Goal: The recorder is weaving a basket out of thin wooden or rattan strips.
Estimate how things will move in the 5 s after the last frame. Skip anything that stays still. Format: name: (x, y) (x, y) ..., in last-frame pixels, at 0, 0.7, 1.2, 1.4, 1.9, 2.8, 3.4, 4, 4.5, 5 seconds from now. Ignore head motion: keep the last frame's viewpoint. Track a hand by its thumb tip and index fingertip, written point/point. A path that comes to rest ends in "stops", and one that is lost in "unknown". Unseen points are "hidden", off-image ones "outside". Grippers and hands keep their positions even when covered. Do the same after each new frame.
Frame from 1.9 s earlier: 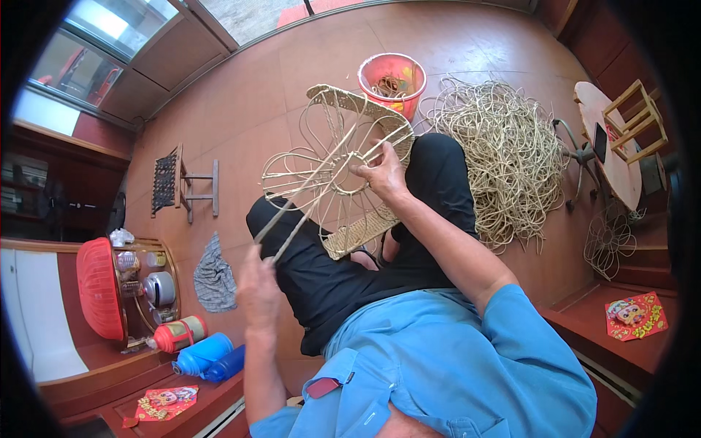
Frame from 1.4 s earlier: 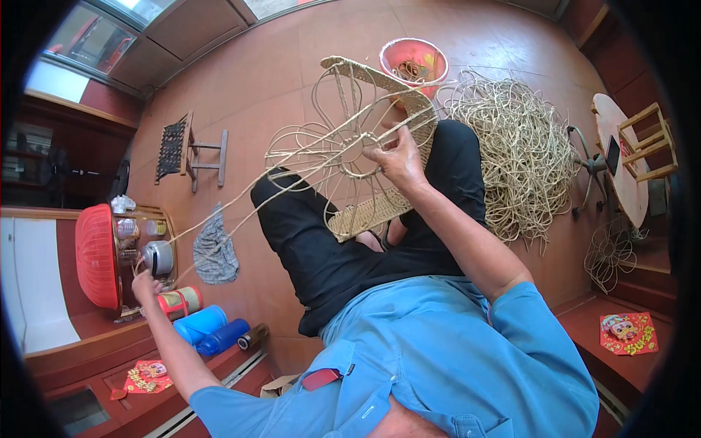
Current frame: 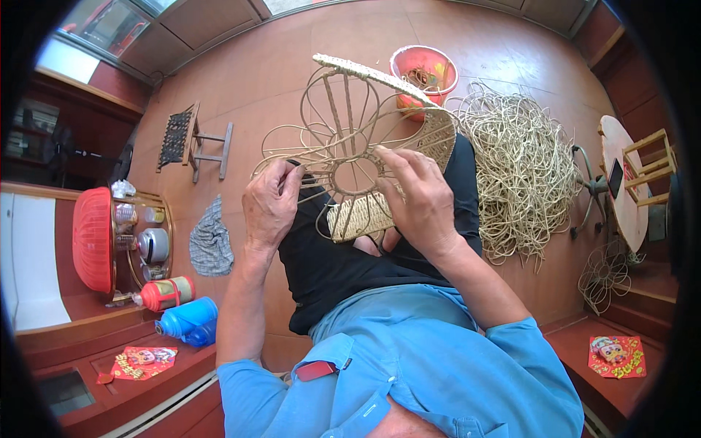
long thin rattan weaving strand: (287, 158) (305, 182) (274, 163) (279, 160) (282, 163) (282, 138) (286, 147) (287, 161) (256, 258) (299, 193)
left hand: (298, 168)/(291, 177) (332, 106)/(320, 105) (333, 150)/(332, 141) (340, 152)/(330, 142) (348, 149)/(340, 145) (265, 151)/(261, 147) (305, 163)/(293, 171) (353, 214)/(337, 211) (201, 312)/(209, 320) (300, 204)/(289, 199)
right hand: (386, 181)/(384, 152) (373, 182)/(355, 147) (373, 183)/(351, 138) (374, 183)/(351, 144) (375, 179)/(354, 154) (360, 186)/(332, 159) (358, 183)/(331, 158) (351, 171)/(334, 157) (353, 168)/(335, 160) (360, 164)/(337, 158)

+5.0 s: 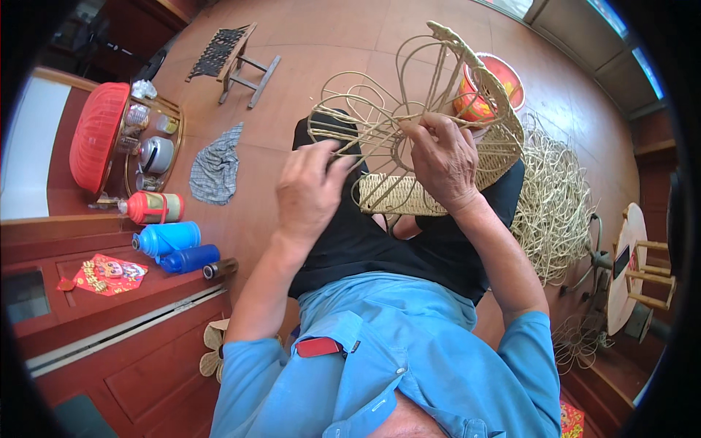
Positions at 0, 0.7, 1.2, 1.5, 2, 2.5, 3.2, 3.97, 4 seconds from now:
long thin rattan weaving strand: (348, 145) (265, 188) (344, 151) (270, 206) (285, 239) (287, 233) (247, 233) (277, 271) (277, 271)
left hand: (346, 157)/(335, 147) (191, 231)/(186, 238) (327, 162)/(318, 165) (197, 228)/(198, 237) (369, 180)/(365, 171) (367, 176)/(366, 172) (338, 127)/(342, 118) (335, 130)/(344, 121) (335, 132)/(345, 122)
right hand: (420, 142)/(403, 126) (408, 143)/(403, 127) (419, 139)/(404, 123) (414, 137)/(403, 122) (423, 140)/(408, 121) (415, 139)/(408, 108) (395, 133)/(413, 100) stops

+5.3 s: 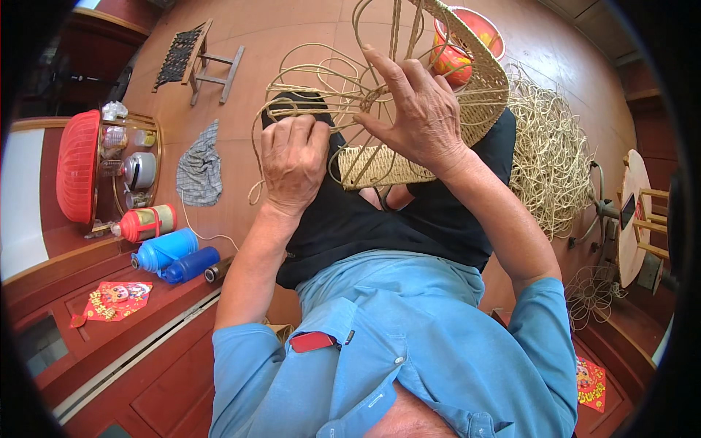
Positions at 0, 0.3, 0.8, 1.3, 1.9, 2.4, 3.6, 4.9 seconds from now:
partly woven rattan basket frame: (383, 107) (387, 110) (398, 95) (409, 61) (423, 28) (422, 24) (387, 101) (380, 115)
long thin rattan weaving strand: (255, 142) (292, 111) (265, 133) (292, 54) (264, 79) (263, 108) (190, 181) (328, 73)
left hand: (317, 135)/(317, 124) (381, 165)/(374, 169) (385, 171)/(382, 169) (312, 142)/(305, 113) (179, 198)/(192, 194) (220, 204)/(218, 198) (143, 248)/(150, 255) (318, 75)/(309, 57)
right hand: (365, 114)/(367, 50) (390, 106)/(374, 60) (367, 117)/(342, 94) (394, 28)/(383, 15) (440, 1)/outside (440, 0)/outside (397, 84)/(404, 49) (387, 107)/(413, 88)

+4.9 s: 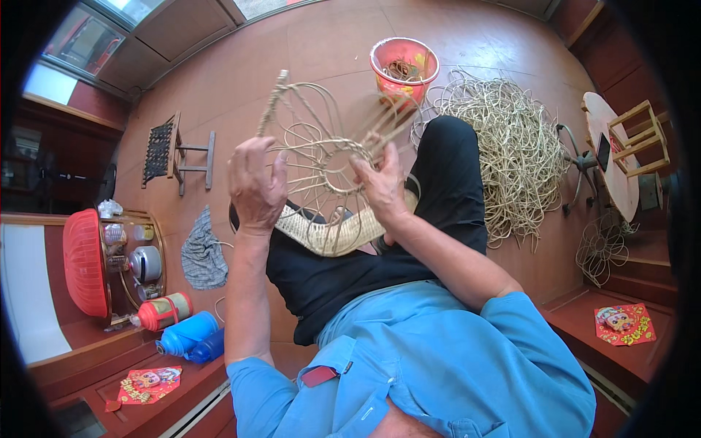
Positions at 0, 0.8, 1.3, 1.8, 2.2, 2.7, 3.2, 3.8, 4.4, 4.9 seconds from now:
partly woven rattan basket frame: (345, 170) (360, 166) (355, 168) (353, 167) (353, 169) (352, 171) (351, 171) (348, 171) (345, 168) (344, 166)
long thin rattan weaving strand: (290, 148) (330, 137) (341, 116) (272, 159) (272, 159) (298, 154) (273, 88) (291, 134) (265, 160) (244, 148)
left hand: (283, 152)/(271, 138) (313, 138)/(306, 139) (338, 80)/(328, 75) (351, 110)/(342, 101) (354, 121)/(343, 113) (288, 164)/(285, 154) (284, 115)/(284, 124) (330, 156)/(320, 158) (228, 169)/(228, 165) (218, 160)/(226, 167)
right hand: (350, 160)/(367, 135) (376, 160)/(368, 136) (365, 180)/(363, 135) (367, 171)/(362, 135) (371, 172)/(361, 139) (370, 175)/(343, 149) (367, 173)/(343, 149) (367, 170)/(343, 152) (332, 163)/(345, 157) (330, 166)/(342, 157)

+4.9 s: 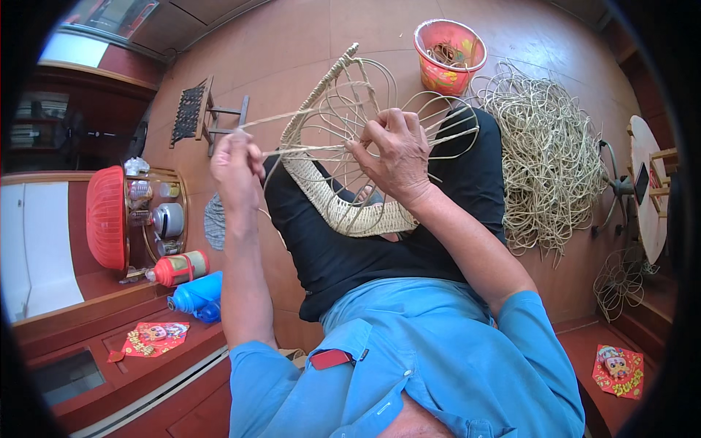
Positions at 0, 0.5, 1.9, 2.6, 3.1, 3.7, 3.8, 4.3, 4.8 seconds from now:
long thin rattan weaving strand: (268, 120) (300, 137) (267, 104) (275, 185) (274, 171) (269, 240) (268, 240) (314, 163) (242, 248)
left hand: (240, 131)/(249, 138) (294, 154)/(295, 143) (320, 156)/(320, 150) (310, 218)/(310, 201) (298, 195)/(288, 204) (256, 273)/(255, 275) (252, 265)/(243, 266) (317, 166)/(306, 175) (206, 323)/(210, 326)
right hand: (355, 146)/(369, 139) (358, 145)/(370, 140) (360, 145)/(371, 140) (365, 158)/(363, 122) (361, 157)/(364, 129) (359, 156)/(360, 129) (356, 155)/(356, 129) (360, 156)/(362, 129) (363, 157)/(366, 129)

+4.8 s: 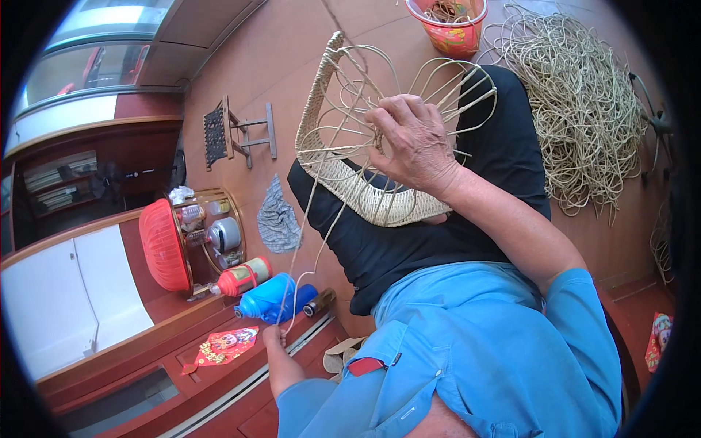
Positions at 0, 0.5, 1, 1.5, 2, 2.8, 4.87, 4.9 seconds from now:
long thin rattan weaving strand: (298, 246) (331, 178) (286, 260) (304, 249) (302, 252) (306, 197) (313, 211) (312, 211)
left hand: (273, 323)/(277, 325) (322, 182)/(320, 191) (274, 301)/(273, 306) (390, 198)/(386, 189) (342, 177)/(340, 171) (406, 194)/(406, 187) (456, 188)/(456, 183) (455, 190)/(455, 185)
right hand: (378, 146)/(372, 119) (374, 146)/(368, 119) (379, 136)/(369, 118) (396, 134)/(376, 115) (382, 147)/(368, 114) (396, 143)/(377, 114) (401, 126)/(364, 116) (398, 127)/(360, 119)

